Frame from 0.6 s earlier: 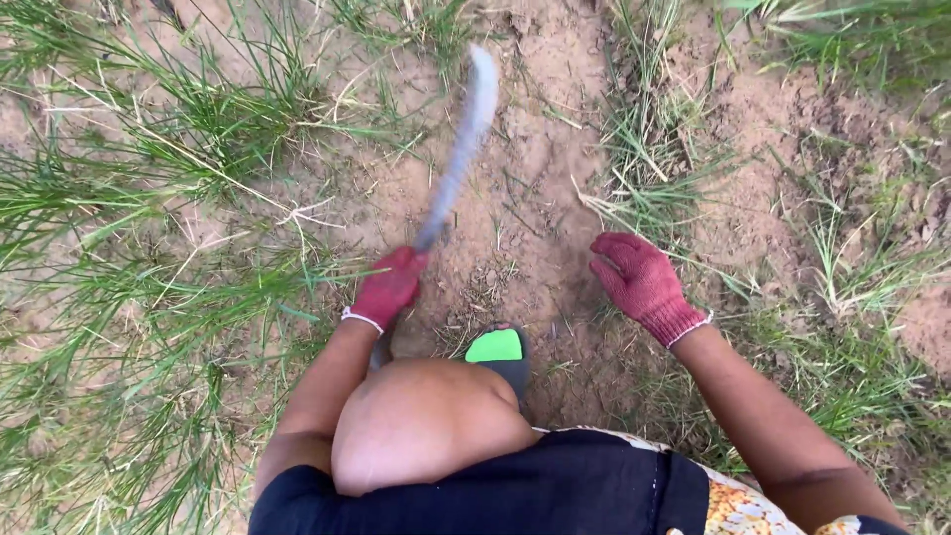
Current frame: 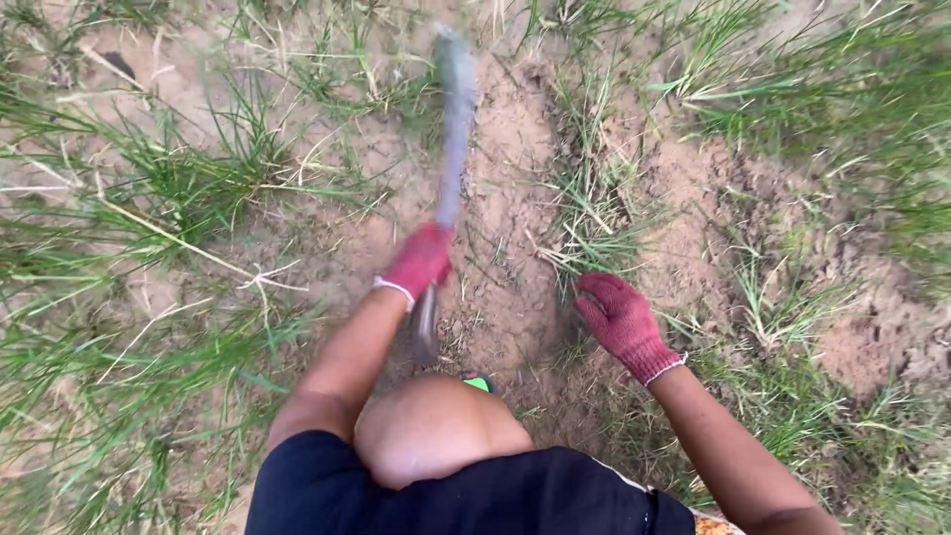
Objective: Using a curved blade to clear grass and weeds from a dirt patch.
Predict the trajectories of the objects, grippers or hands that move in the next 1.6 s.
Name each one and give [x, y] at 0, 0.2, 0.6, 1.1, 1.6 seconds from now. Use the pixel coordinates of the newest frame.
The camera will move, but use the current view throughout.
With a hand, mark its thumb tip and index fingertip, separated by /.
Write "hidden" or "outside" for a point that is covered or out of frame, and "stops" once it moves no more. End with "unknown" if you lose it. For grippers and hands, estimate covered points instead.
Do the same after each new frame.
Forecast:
curved metal blade with handle: [447, 201] [481, 246] [463, 240] [514, 244] [477, 203]
left hand: [452, 234]/[450, 250] [463, 271]/[453, 281] [454, 271]/[443, 277] [497, 253]/[482, 272] [474, 237]/[476, 244]
right hand: [579, 303]/[579, 287] [586, 303]/[588, 283] [587, 299]/[591, 280] [589, 299]/[592, 280] [600, 303]/[603, 286]

